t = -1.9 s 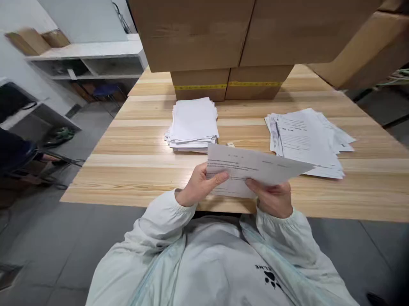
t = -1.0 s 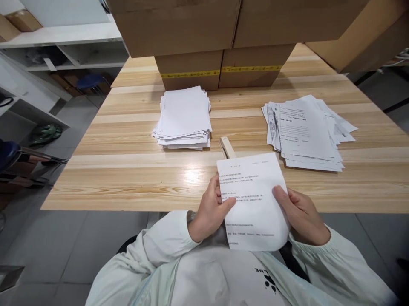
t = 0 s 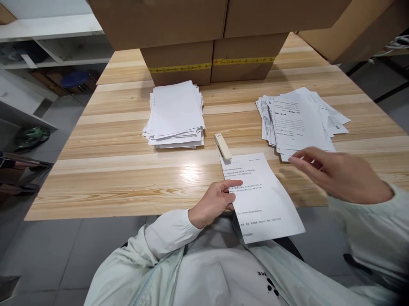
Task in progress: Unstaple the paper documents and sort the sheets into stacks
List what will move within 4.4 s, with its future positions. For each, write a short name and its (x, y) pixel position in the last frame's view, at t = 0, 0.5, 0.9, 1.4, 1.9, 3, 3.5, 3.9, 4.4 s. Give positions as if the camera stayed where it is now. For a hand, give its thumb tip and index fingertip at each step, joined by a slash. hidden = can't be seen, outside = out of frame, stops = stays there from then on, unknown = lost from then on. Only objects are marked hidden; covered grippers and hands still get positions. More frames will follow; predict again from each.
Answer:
printed paper sheets: (261, 197) (258, 203) (256, 204) (258, 206) (268, 209) (286, 116) stops
left hand: (238, 200)/(242, 183) (237, 198)/(242, 183) (241, 197)/(244, 183) (239, 198)/(243, 183) (246, 216)/(260, 210) (187, 133)/(184, 123) (184, 131)/(183, 124) (185, 131)/(184, 124) (174, 122)/(175, 125)
right hand: (290, 161)/(294, 163) (207, 128)/(209, 137) (206, 133)/(208, 140) (205, 133)/(207, 140) (296, 173)/(293, 161) unknown

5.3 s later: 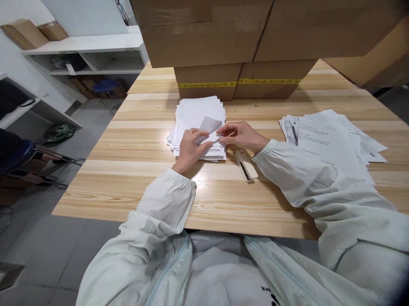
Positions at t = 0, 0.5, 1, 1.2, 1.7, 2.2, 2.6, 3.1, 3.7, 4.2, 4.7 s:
white paper sheet: (200, 119) (200, 119) (231, 126) (251, 145) (237, 160) (368, 148) (372, 152) (306, 152) (242, 153) (232, 171) (236, 171)
creased printed paper sheet: hidden hidden hidden hidden hidden (235, 154) (232, 157) (228, 166) hidden hidden hidden
left hand: (211, 142)/(209, 136) (200, 134)/(200, 138) (228, 163)/(234, 164) (230, 169)/(232, 153) (208, 143)/(217, 138) (201, 141)/(213, 135) (203, 141)/(214, 137) (204, 142)/(213, 138) (211, 152)/(215, 153) (213, 170)/(209, 171) (210, 170)/(210, 164)
right hand: (217, 143)/(218, 136) (222, 125)/(226, 128) (243, 117)/(234, 131) (260, 137)/(256, 136) (254, 157)/(257, 167) (325, 133)/(316, 142) (325, 138)/(314, 143) unknown

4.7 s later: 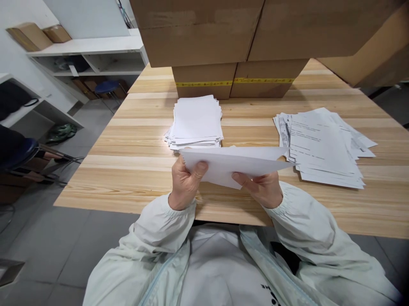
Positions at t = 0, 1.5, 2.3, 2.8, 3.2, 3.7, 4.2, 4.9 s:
white paper sheet: (230, 164) (281, 216) (281, 204) (278, 203) (280, 203) (276, 211) stops
left hand: (203, 160)/(204, 156) (268, 218)/(271, 207) (267, 205)/(267, 191) (268, 208)/(271, 195) (269, 208)/(271, 192) (264, 206)/(267, 192) (261, 204)/(265, 191) (261, 202)/(264, 191)
right hand: (232, 175)/(230, 168) (293, 197)/(304, 175) (289, 186)/(292, 165) (288, 186)/(285, 171) (306, 171)/(288, 159) (229, 148)/(230, 156) (224, 144)/(227, 152) (222, 146)/(224, 150)

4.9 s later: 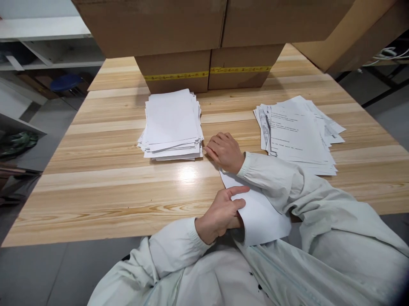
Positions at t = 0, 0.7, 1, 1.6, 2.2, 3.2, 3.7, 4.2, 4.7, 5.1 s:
white paper sheet: (259, 211) (241, 210) (323, 125) (293, 128) stops
white paper sheet: (170, 116) (170, 116) (170, 116) (170, 116) (168, 114) (170, 116) (167, 115) (227, 132) (216, 167) (216, 165)
white paper sheet: hidden hidden hidden hidden hidden hidden (180, 132) (241, 171) hidden hidden
left hand: (246, 204)/(249, 189) (199, 235)/(234, 236) (218, 196)/(242, 188) (178, 142)/(173, 129) (173, 136)/(170, 130) (176, 139)/(173, 130) (160, 131)/(166, 127) (215, 185)/(227, 175) (201, 159)/(194, 137) (202, 160)/(194, 139)
right hand: (204, 147)/(207, 150) (274, 233)/(247, 209) (307, 151)/(303, 173) (312, 116)/(335, 101) (201, 138)/(198, 135) (195, 136)/(192, 134) (195, 112)/(197, 118) (232, 135)/(231, 132) (225, 158)/(231, 132) (230, 156)/(242, 125)

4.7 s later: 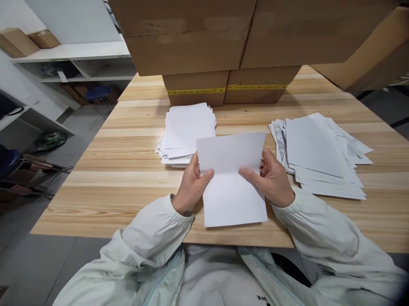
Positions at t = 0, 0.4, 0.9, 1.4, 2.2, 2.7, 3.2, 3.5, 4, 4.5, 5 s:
white paper sheet: (233, 178) (234, 176) (233, 177) (232, 178) (225, 178) (226, 174) (233, 179) (233, 178) (259, 158) (238, 188) (233, 182)
white paper sheet: hidden hidden hidden hidden hidden hidden hidden hidden (224, 181) (209, 195) hidden
left hand: (218, 170)/(212, 148) (218, 170)/(211, 150) (218, 170)/(211, 150) (218, 171)/(211, 150) (203, 163)/(209, 167) (211, 164)/(212, 165) unknown
right hand: (241, 171)/(247, 145) (246, 169)/(259, 140) (247, 169)/(264, 139) (247, 168)/(259, 141) (250, 179)/(236, 173) (249, 177)/(251, 161) (250, 168)/(247, 174) (260, 161)/(251, 168) (271, 155)/(277, 175) (253, 167)/(270, 185) (249, 176)/(251, 161)

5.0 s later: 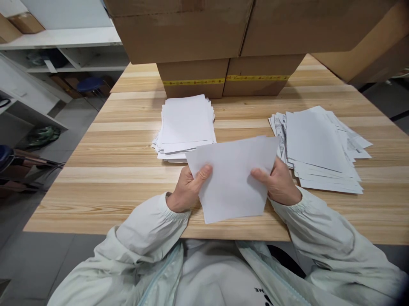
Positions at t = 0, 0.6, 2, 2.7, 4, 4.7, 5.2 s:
white paper sheet: (232, 178) (246, 190) (296, 243) (287, 227) (272, 231) (283, 242) (312, 185)
left hand: (212, 166)/(216, 170) (239, 188)/(230, 182) (253, 215)/(263, 209) (249, 206)/(260, 202) (246, 203)/(253, 196) (257, 206)/(268, 214) (248, 189)/(254, 190)
right hand: (248, 171)/(251, 156) (243, 189)/(248, 190) (281, 195)/(289, 213) (280, 189)/(292, 206) (216, 149)/(218, 155) (325, 212)/(306, 204) unknown

